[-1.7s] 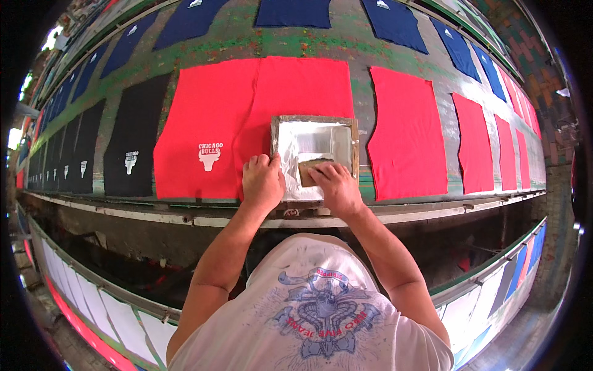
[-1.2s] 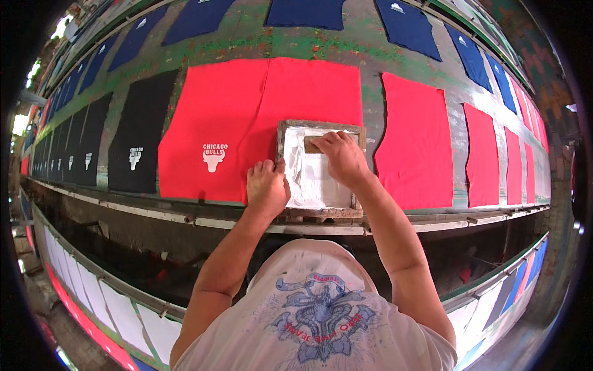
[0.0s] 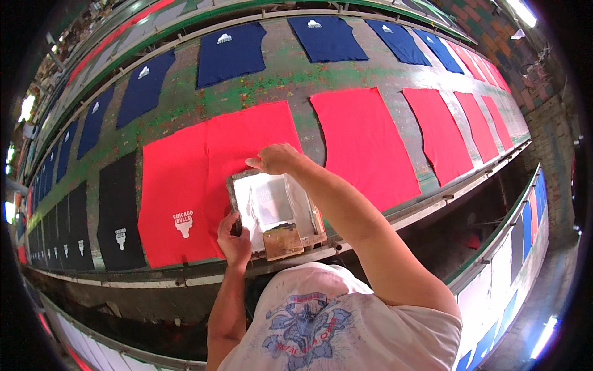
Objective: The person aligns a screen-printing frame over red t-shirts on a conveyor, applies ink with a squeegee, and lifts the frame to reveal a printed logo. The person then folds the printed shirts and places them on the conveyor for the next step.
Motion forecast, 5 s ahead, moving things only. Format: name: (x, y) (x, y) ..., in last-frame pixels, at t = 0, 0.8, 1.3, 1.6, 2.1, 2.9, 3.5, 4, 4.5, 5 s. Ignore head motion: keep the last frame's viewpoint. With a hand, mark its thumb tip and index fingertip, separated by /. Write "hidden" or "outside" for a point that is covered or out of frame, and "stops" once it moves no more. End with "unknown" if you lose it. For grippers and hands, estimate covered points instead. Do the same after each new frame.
wooden screen-printing frame: (275, 209) (256, 185) (329, 175) (379, 176) (378, 178) (382, 178) (379, 178) (373, 176) (370, 177) (367, 184)
wooden squeegee: (282, 241) (282, 241) (282, 241) (282, 241) (282, 241) (423, 202) (401, 152) (410, 189) (416, 196) (416, 196)
left hand: (244, 229)/(237, 215) (217, 212)/(207, 205) (283, 205)/(274, 195) (345, 194)/(341, 187) (346, 194)/(341, 186) (359, 190)/(355, 180) (355, 192)/(352, 183) (349, 192)/(346, 185) (347, 196)/(343, 184) (341, 198)/(338, 186)
right hand: (246, 164)/(265, 163) (312, 213)/(313, 196) (380, 214)/(380, 191) (416, 202)/(412, 187) (411, 206)/(411, 188) (408, 211)/(396, 202) (387, 164)/(375, 154) (392, 210)/(385, 200) (390, 196)/(383, 178) (355, 143)/(358, 147)

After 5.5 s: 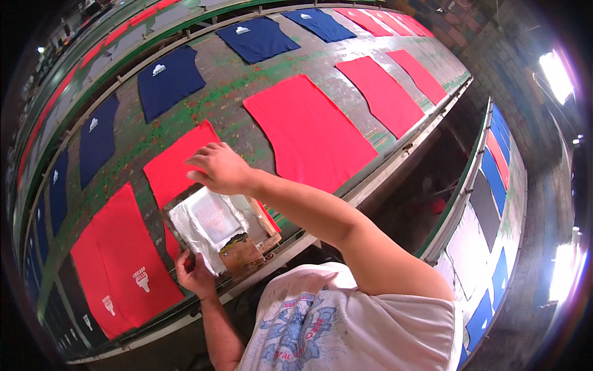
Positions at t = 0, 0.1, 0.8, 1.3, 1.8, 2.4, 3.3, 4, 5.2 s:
wooden screen-printing frame: (221, 227) (218, 224) (244, 240) (243, 241) (236, 204) (393, 116) (404, 121) (425, 109) (425, 109)
red fabric panel: (309, 134) (309, 134) (309, 134) (308, 140) (313, 133) (313, 133) (313, 133) (317, 132) (316, 125)
left hand: (198, 256)/(187, 251) (192, 257)/(182, 253) (233, 283)/(222, 280) (229, 279)/(218, 277) (218, 247)/(207, 244) (370, 125)/(367, 118) (364, 169)/(360, 163) (359, 163)/(357, 162) (330, 152)/(325, 149)
right hand: (190, 176)/(191, 165) (220, 177)/(215, 164) (370, 158)/(372, 152) (365, 158)/(369, 157) (355, 185)/(351, 176) (428, 133)/(420, 128) (441, 130)/(436, 129) (392, 149)/(388, 142) (360, 162)/(354, 161)

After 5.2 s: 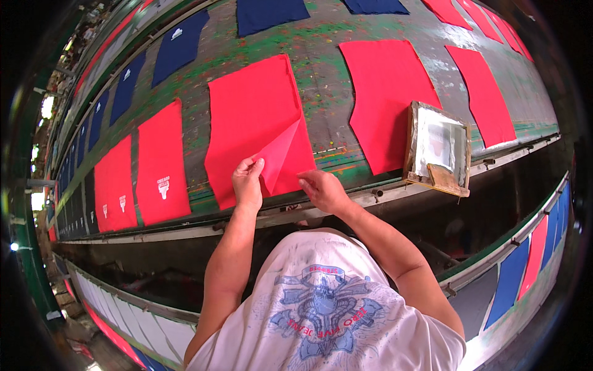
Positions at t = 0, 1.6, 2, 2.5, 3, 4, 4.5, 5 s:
red fabric panel: (254, 125) (329, 109) (322, 101) (322, 101) (322, 101) (322, 101) hidden hidden
red fabric panel: (295, 167) (295, 167) (241, 135) (231, 120) (168, 121) (328, 30) (325, 102) (326, 104)
left hand: (261, 159)/(260, 154) (305, 192)/(298, 184) (272, 169)/(271, 166) (235, 163)/(230, 151) (113, 153)/(101, 137) (212, 68)/(216, 44) (288, 158)/(290, 148) (288, 167)/(290, 151)
right hand: (297, 183)/(299, 177) (385, 129)/(389, 125) (362, 141)/(364, 121) (243, 162)/(234, 147) (242, 104)/(220, 92) (444, 35)/(433, 21) (380, 138)/(377, 135) (385, 144)/(388, 146)

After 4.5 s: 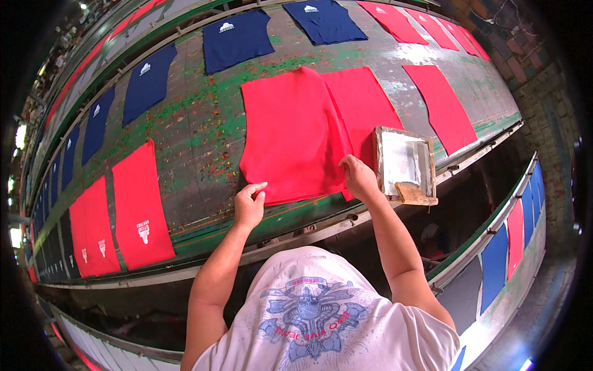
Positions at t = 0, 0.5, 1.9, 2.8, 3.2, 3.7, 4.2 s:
red fabric panel: (294, 137) (295, 139) (208, 111) (227, 156) (242, 166) (242, 163) (242, 161)
left hand: (263, 194)/(264, 184) (264, 203)/(265, 188) (84, 147)/(78, 132) (179, 210)/(177, 201) (210, 230)/(207, 221) (289, 172)/(275, 145) (266, 184)/(251, 161)
right hand: (348, 166)/(345, 163) (353, 170)/(356, 171) (336, 49)/(332, 56) (299, 153)/(298, 152) (311, 196)/(313, 186) (313, 205)/(314, 200) (288, 164)/(293, 164)

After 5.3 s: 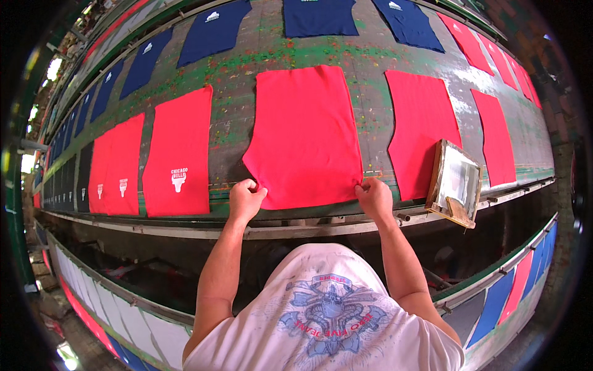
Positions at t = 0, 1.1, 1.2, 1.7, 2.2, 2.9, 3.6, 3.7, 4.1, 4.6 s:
red fabric panel: (304, 139) (293, 32) (294, 37) (298, 116) (296, 117) (298, 125) (303, 139) stops
left hand: (264, 190)/(256, 193) (203, 28)/(207, 25) (203, 35)/(206, 33) (252, 154)/(251, 157) (246, 165)/(243, 171) (247, 176)/(244, 177) (253, 196)/(247, 188) (254, 197)/(246, 186) (254, 201)/(240, 178) (321, 172)/(310, 141)
right hand: (358, 187)/(362, 189) (388, 23)/(382, 24) (388, 28)/(385, 27) (350, 154)/(346, 145) (349, 159)/(347, 156) (353, 170)/(352, 166) (359, 190)/(358, 186) (358, 192)/(358, 188) stops

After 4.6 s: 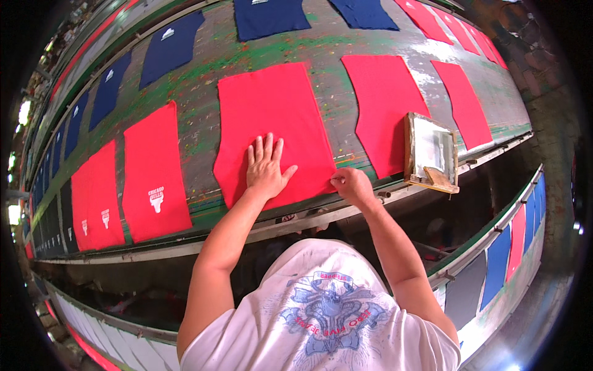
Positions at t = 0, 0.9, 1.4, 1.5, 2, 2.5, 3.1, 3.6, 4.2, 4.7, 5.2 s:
wooden screen-printing frame: (432, 152) (442, 153) (442, 145) (429, 138) (292, 164) (291, 168) (289, 168) (289, 165) (289, 164) (290, 164) (309, 162)
wooden squeegee: (438, 179) (438, 179) (438, 179) (438, 179) (438, 179) (438, 179) (305, 201) (285, 152) (291, 183) (300, 196) (300, 196)
red fabric panel: (273, 135) (266, 112) stops
left hand: (294, 167)/(278, 139) (391, 161)/(385, 147) (391, 154)/(380, 139) (368, 149)/(361, 138) (248, 186)/(235, 168) (259, 188)/(245, 168) (263, 188)/(257, 171) (262, 189)/(257, 173) (261, 189)/(255, 174) (262, 186)/(251, 164) (370, 181)/(375, 173)
right hand: (334, 182)/(334, 178) (450, 183)/(445, 176) (449, 178)/(447, 162) (436, 174)/(437, 153) (328, 188)/(325, 174) (323, 206)/(318, 189) (322, 206)/(305, 195) (304, 159)/(287, 148) (307, 199)/(291, 183) (332, 200)/(327, 186) (434, 162)/(434, 157)

